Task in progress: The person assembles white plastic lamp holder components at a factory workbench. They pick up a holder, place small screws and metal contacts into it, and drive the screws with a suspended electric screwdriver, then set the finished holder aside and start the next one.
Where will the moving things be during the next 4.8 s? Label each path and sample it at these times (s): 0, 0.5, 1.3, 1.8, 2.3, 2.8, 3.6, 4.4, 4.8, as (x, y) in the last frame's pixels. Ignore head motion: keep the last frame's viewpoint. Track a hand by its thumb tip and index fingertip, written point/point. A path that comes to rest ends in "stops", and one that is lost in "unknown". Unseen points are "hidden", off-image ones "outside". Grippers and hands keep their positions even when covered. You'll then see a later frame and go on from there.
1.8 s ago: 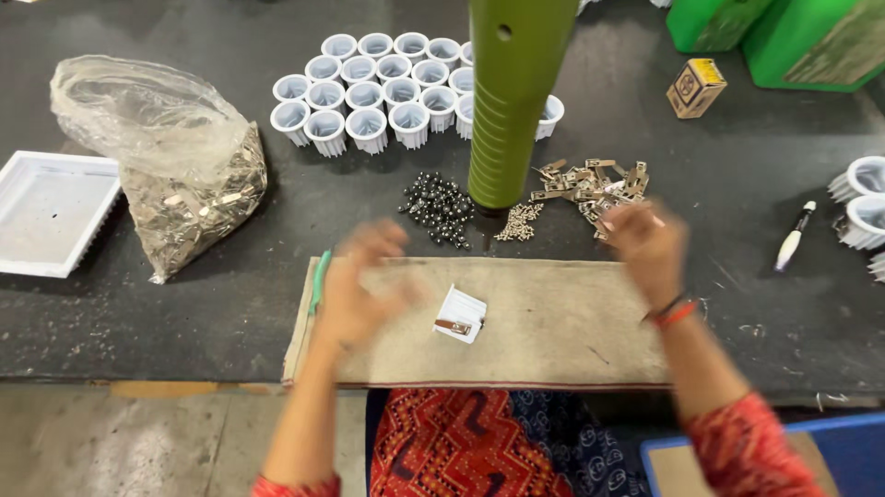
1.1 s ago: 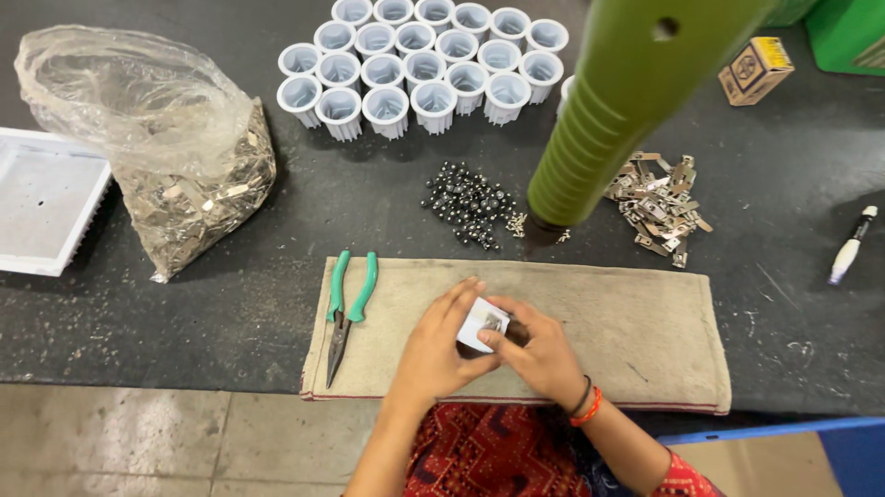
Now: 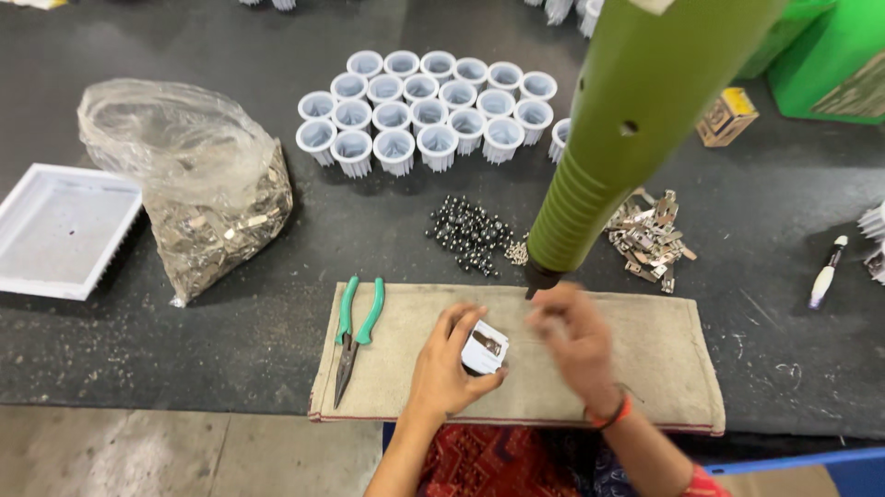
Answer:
green electric screwdriver: (629, 110) (607, 90) (609, 162) (667, 179) (658, 216) (642, 245) (631, 250) (622, 271) (572, 252)
white lamp holder with metal contacts: (484, 348) (476, 345) (480, 335) stops
left hand: (496, 371)/(480, 310) (489, 362)/(468, 300) (497, 351)/(472, 297) (501, 347)/(476, 298) (509, 342)/(471, 305) (510, 336)/(478, 294) (509, 334)/(481, 292) (514, 342)/(487, 300) (506, 339)/(480, 293)
right hand: (538, 320)/(535, 304) (670, 135)/(523, 101) (683, 169)/(540, 142) (715, 210)/(589, 203) (715, 254)/(596, 227) (727, 279)/(580, 253) (716, 273)/(573, 257) (738, 309)/(594, 276) (623, 290)/(536, 252)

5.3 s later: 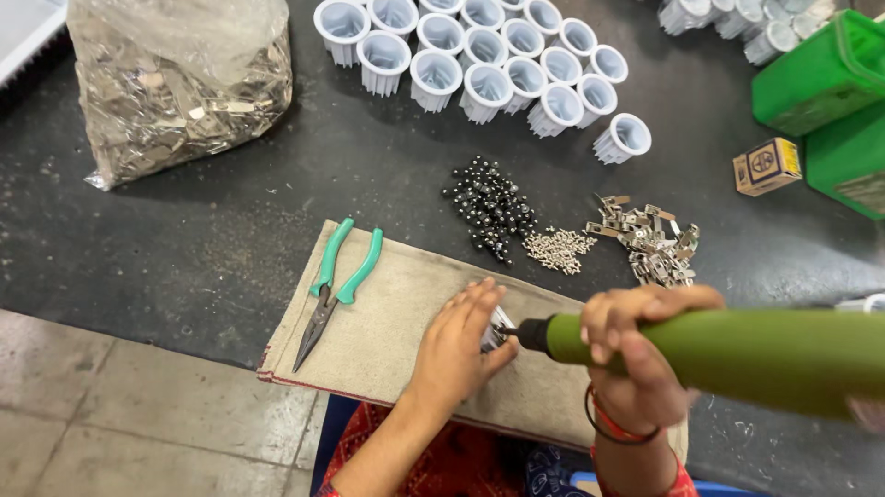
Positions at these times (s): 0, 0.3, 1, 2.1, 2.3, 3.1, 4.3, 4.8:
green electric screwdriver: (740, 352) (776, 328) outside stops
white lamp holder with metal contacts: (496, 329) (491, 328) (495, 368) (480, 352) (473, 355) (495, 374) (840, 405) (858, 389)
left hand: (512, 339)/(497, 287) (508, 342)/(496, 282) (504, 373)/(482, 306) (488, 391)/(461, 311) (484, 383)/(455, 300) (489, 383)/(489, 322) outside unknown
right hand: (634, 340)/(657, 315) (621, 300)/(641, 271) (536, 373)/(567, 356) (490, 383)/(498, 330) (477, 390)/(493, 335) (500, 379)/(511, 357) (799, 378)/(854, 407) (805, 366)/(827, 382)

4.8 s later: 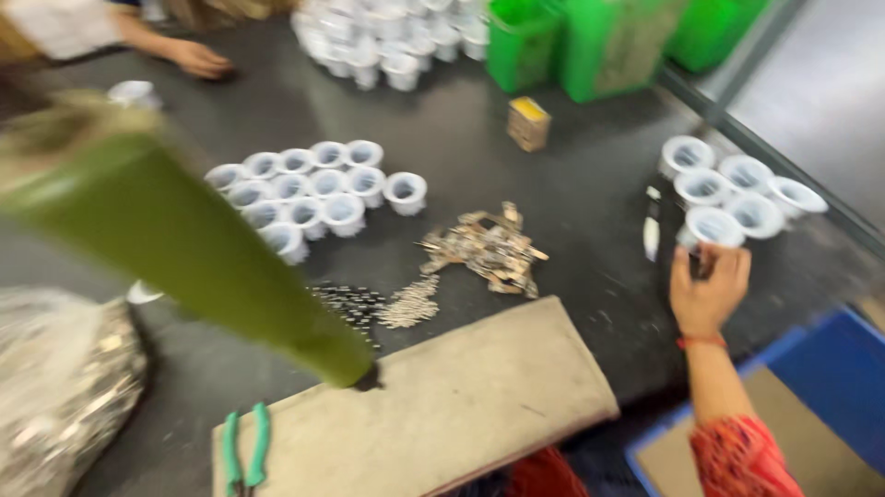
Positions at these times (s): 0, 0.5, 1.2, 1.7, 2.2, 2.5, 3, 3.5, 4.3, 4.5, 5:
green electric screwdriver: (187, 242) (187, 242) (187, 242) (187, 242) (187, 242) (187, 242) (187, 242) (373, 189) (515, 258) (511, 270) (501, 271)
white plastic lamp holder: (153, 292) (153, 292) (153, 292) (156, 284) (179, 339) (364, 406) (399, 411) (410, 413) (410, 418) stops
white pen-like tool: (651, 224) (643, 210) (587, 212) stops
right hand: (677, 240)/(699, 239) (614, 226)/(617, 216) (482, 367)/(477, 353) (492, 366)/(490, 354) (485, 369)/(482, 356) (466, 384)/(460, 359) (390, 434)/(403, 376) (309, 250)/(301, 219) (405, 348)/(414, 313) (397, 359)/(410, 324) (386, 363)/(399, 325)

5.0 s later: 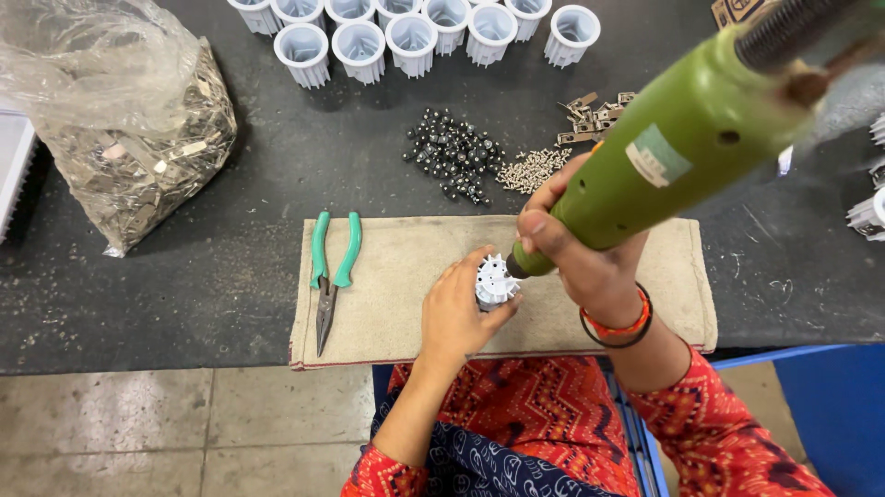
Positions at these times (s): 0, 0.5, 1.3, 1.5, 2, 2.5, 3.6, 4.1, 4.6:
green electric screwdriver: (647, 168) (625, 163) (734, 41) outside (747, 63) (725, 103) (692, 136) (682, 141) (683, 146)
small black screw terminal: hidden hidden hidden hidden (428, 205) (495, 271) stops
left hand: (518, 298)/(489, 247) (519, 298)/(490, 247) (469, 247)/(460, 211) (408, 146)/(406, 133) (449, 198)/(445, 186) (492, 280)/(492, 271) (492, 270)/(488, 259) (495, 277)/(487, 266) (496, 281)/(490, 274)
right hand: (531, 216)/(564, 181) (514, 216)/(543, 182) (574, 164)/(589, 110) (612, 125)/(622, 89) (585, 184)/(597, 138) (571, 210)/(584, 167) (555, 221)/(569, 181) (548, 227)/(562, 189) (548, 230)/(562, 190)

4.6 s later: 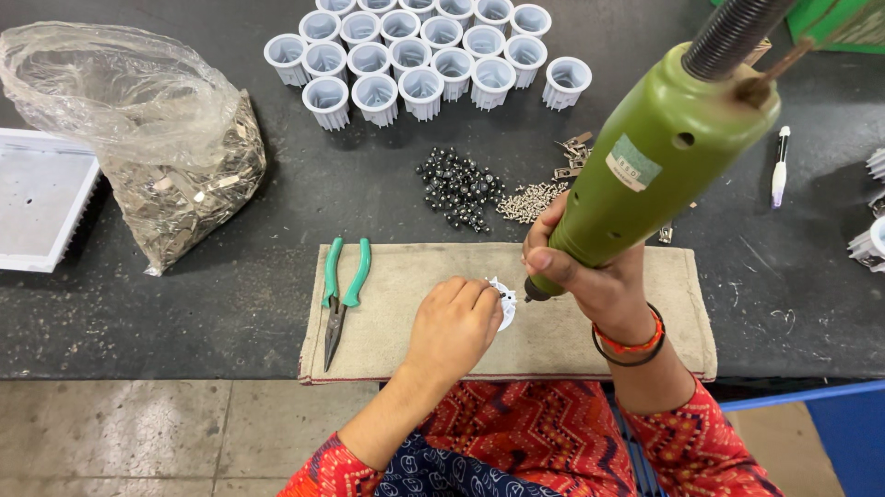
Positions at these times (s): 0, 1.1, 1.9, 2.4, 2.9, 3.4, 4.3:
green electric screwdriver: (636, 173) (638, 172) (629, 169) (636, 168) (632, 171) (674, 75) (542, 77)
right hand: (537, 253)/(550, 217) (534, 248)/(549, 216) (519, 247)/(534, 214) (530, 245)/(547, 211) (522, 249)/(535, 219) (685, 196)/(569, 164) (581, 199)/(588, 207)

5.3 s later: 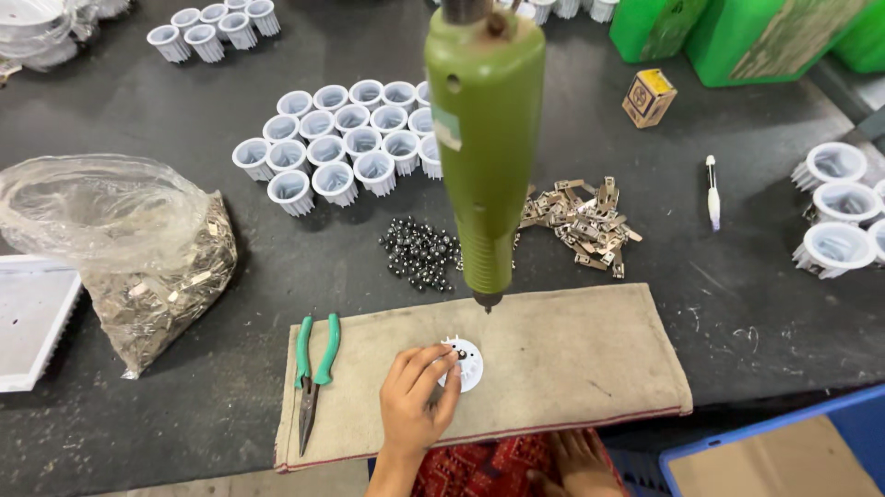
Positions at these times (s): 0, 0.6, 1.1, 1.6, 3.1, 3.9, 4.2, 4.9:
green electric screwdriver: (487, 152) (487, 152) (487, 152) (487, 152) (562, 221) (560, 231) (554, 230) (567, 225)
small black screw terminal: (460, 355) (461, 352) (457, 350) (457, 350) (476, 351) stops
right hand: (530, 474)/(549, 422) (537, 419)/(526, 387) unknown

